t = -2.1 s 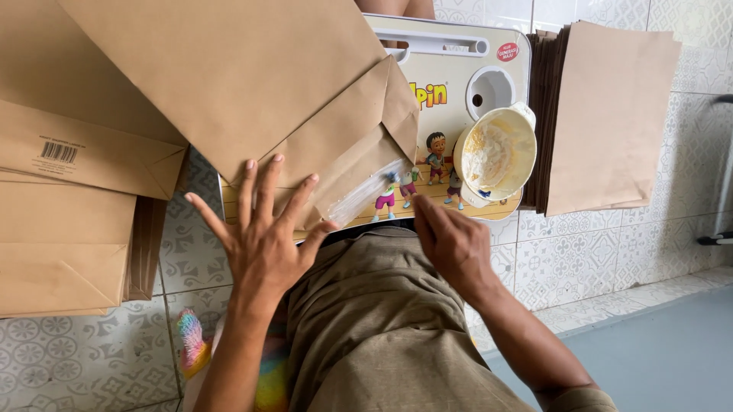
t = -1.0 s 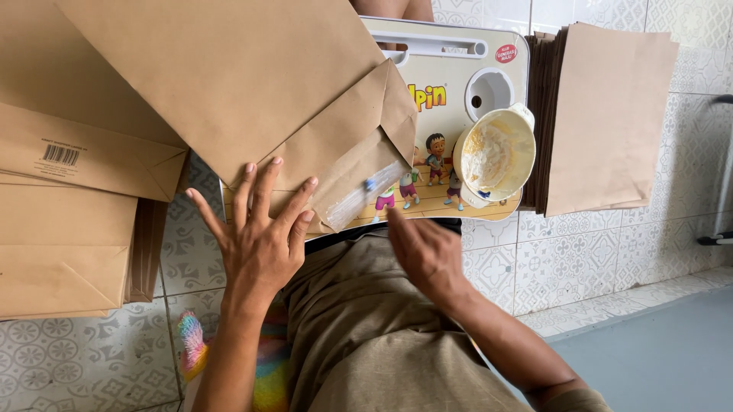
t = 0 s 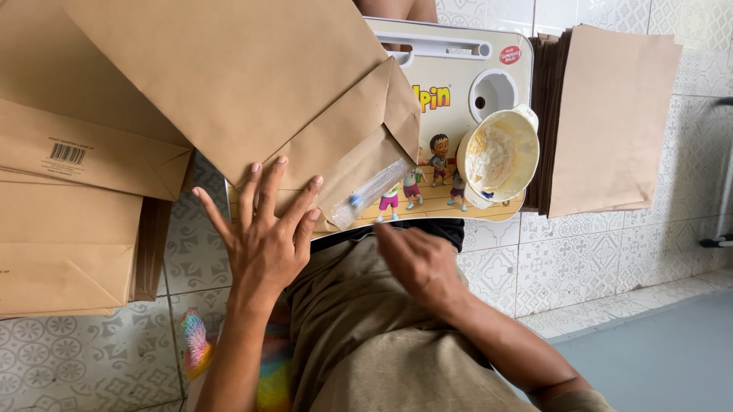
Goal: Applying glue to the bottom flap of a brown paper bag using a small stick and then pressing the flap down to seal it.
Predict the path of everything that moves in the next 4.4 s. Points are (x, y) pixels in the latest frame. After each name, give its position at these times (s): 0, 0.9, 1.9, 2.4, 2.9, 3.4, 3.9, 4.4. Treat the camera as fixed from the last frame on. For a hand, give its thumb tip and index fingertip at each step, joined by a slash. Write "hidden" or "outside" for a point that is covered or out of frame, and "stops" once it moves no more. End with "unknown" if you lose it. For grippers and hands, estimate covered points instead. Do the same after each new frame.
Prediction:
brown paper bag: (247, 89) (245, 89) (253, 58) (258, 65) stops
thin blue-tipped glue stick: (377, 223) (397, 205) (551, 168) (535, 184) (539, 168) (515, 181) stops
cream plastic glue bowl: (499, 157) (499, 157) (499, 157) (499, 157) (501, 163) (505, 172) (503, 170) (499, 167)
left hand: (317, 210)/(318, 179) (321, 209)/(318, 178) (325, 215)/(312, 182) (448, 266)/(447, 247) (472, 204)/(458, 195) (472, 211)/(463, 204) stops
right hand: (384, 233)/(375, 226) (401, 215)/(398, 207) (551, 174)/(553, 166) (533, 184)/(533, 182) (541, 163)/(546, 176) (527, 175)/(519, 187) (518, 178)/(517, 185) (524, 176)/(522, 181)

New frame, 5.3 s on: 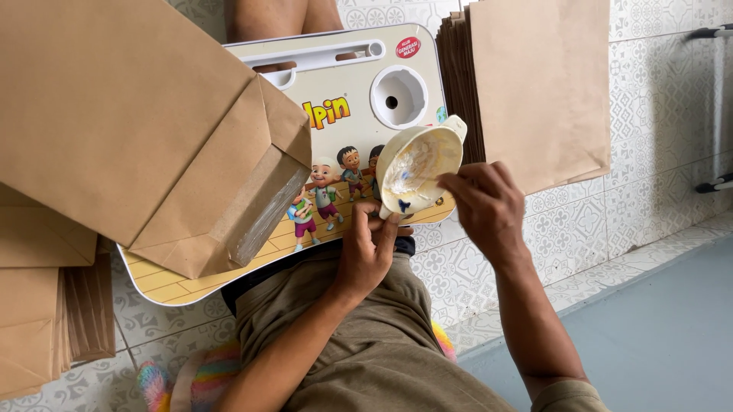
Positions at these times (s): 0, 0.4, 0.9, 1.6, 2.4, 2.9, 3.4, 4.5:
brown paper bag: (135, 117) (135, 117) (135, 117) (117, 136) (111, 175) (113, 172) (113, 193) (122, 200)
thin blue-tipped glue stick: (440, 180) (424, 190) (461, 181) (474, 171) (421, 202) (398, 209) (324, 241) (317, 244)
cream plastic glue bowl: (419, 168) (416, 166) (412, 156) stops
left hand: (396, 217)/(388, 211) (398, 218)/(389, 212) (350, 311)/(353, 313) (241, 258)/(223, 241) (279, 245)/(284, 227) (276, 245)/(283, 216) (294, 243)/(273, 222) (293, 257)/(261, 225)
right hand: (447, 175)/(444, 182) (428, 185)/(430, 189) (460, 183)/(462, 178) (479, 174)/(495, 169) (412, 197)/(442, 188) (392, 211)/(413, 193) (315, 236)/(315, 237) (303, 242)/(306, 244)

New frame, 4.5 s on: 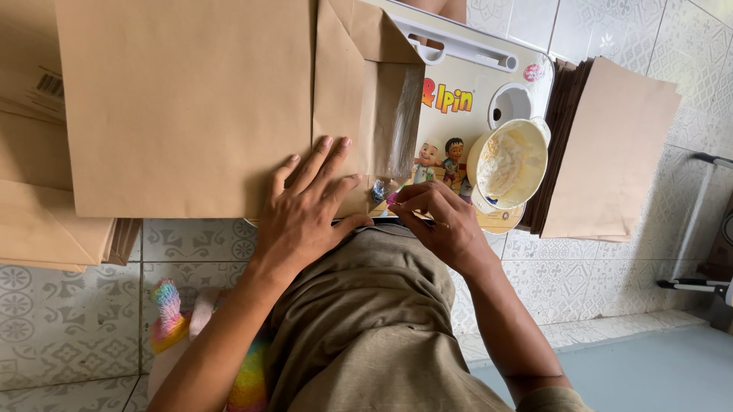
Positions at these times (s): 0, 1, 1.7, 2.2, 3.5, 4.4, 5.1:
thin blue-tipped glue stick: (412, 211) (421, 202) (420, 203) (424, 196) (407, 198) (414, 212) (399, 213)
right hand: (397, 205)/(404, 207) (413, 190)/(419, 197) (415, 191)/(422, 202) (416, 183)/(424, 196) (398, 188)/(404, 194) (403, 198)/(411, 206) (390, 206)/(396, 215)

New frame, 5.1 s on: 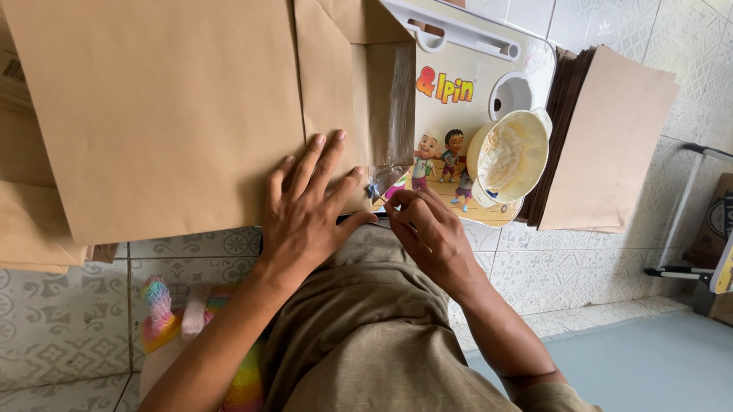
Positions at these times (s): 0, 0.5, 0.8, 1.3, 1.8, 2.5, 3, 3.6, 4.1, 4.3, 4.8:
brown paper bag: (220, 109) (220, 109) (220, 109) (222, 110) (219, 110) (217, 109) (218, 107) (227, 104) (238, 71) (240, 39) (275, 37)
thin blue-tipped glue stick: (399, 213) (398, 221) (408, 218) (414, 211) (415, 211) (410, 203) (402, 190) (578, 186) (526, 183) (525, 182) (536, 179)
left hand: (379, 214)/(358, 171) (382, 219)/(357, 171) (380, 218)/(358, 171) (377, 217)/(357, 172) (376, 216)/(358, 172) (376, 216)/(355, 172) (378, 221)/(356, 173) (367, 138)/(365, 129) (390, 78)/(392, 26) (383, 86)/(393, 39) (389, 122)/(399, 104)
right hand: (390, 205)/(396, 215) (394, 215)/(399, 227) (407, 204)/(411, 213) (411, 200)/(413, 214) (406, 195)/(412, 209) (400, 190)/(407, 201) (398, 178)/(404, 188) (557, 177)/(581, 186) (507, 182)/(519, 181) (506, 183)/(521, 180) (515, 178)/(537, 179)

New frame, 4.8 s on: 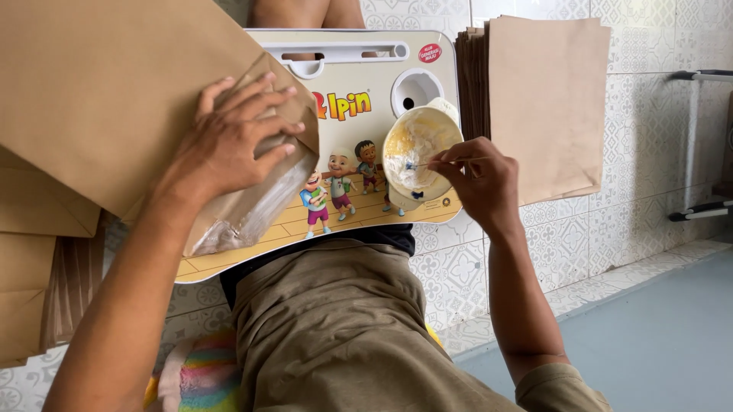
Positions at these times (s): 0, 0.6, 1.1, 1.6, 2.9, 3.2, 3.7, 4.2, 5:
brown paper bag: (149, 109) (173, 149) (168, 154) (172, 153) (170, 145) (171, 152) (180, 162) (181, 159) (173, 144)
thin blue-tipped glue stick: (449, 161) (464, 173) (353, 201) (351, 200) (350, 213) (355, 202) (358, 198) (357, 200) (353, 202)
left hand: (291, 149)/(297, 129) (321, 212)/(308, 202) (315, 215)/(320, 186) (308, 218)/(321, 184) (308, 217)/(314, 185) stops
right hand: (431, 166)/(448, 162) (443, 171)/(459, 171) (338, 200)/(340, 198) (335, 201)/(343, 200) (335, 209)/(341, 209) (348, 193)/(349, 193) (345, 192)/(351, 193) (342, 192)/(349, 192) (337, 196)/(336, 195)

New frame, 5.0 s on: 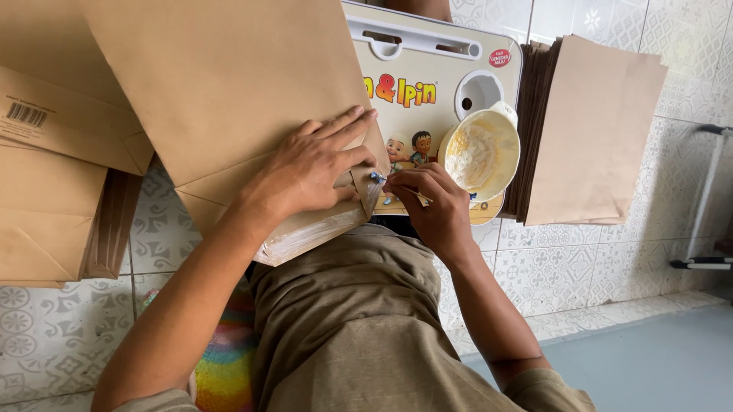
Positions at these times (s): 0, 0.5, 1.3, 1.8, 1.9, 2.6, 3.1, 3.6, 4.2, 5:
brown paper bag: (236, 101) (238, 101) (243, 113) (240, 115) (235, 116) (231, 103) (228, 99) (225, 99) (233, 112) (242, 125)
thin blue-tipped glue stick: (407, 190) (404, 196) (394, 201) (501, 178) (535, 174) (499, 169) (504, 168) (516, 169) (429, 197) (404, 216)
left hand: (353, 197)/(361, 165) (353, 198)/(362, 164) (353, 207)/(360, 164) (351, 210)/(360, 166) (352, 210)/(357, 168) (361, 206)/(358, 161) (363, 204)/(361, 161) (364, 206)/(362, 162) (364, 209)/(364, 166) (359, 208)/(363, 166)
right hand: (390, 181)/(391, 180) (390, 187)/(392, 189) (376, 192)/(384, 194) (493, 177)/(500, 184) (510, 166)/(522, 170) (481, 161)/(490, 165) (488, 159)/(496, 163) (495, 164)/(504, 167) (419, 200)/(432, 199) (388, 201)/(398, 211)

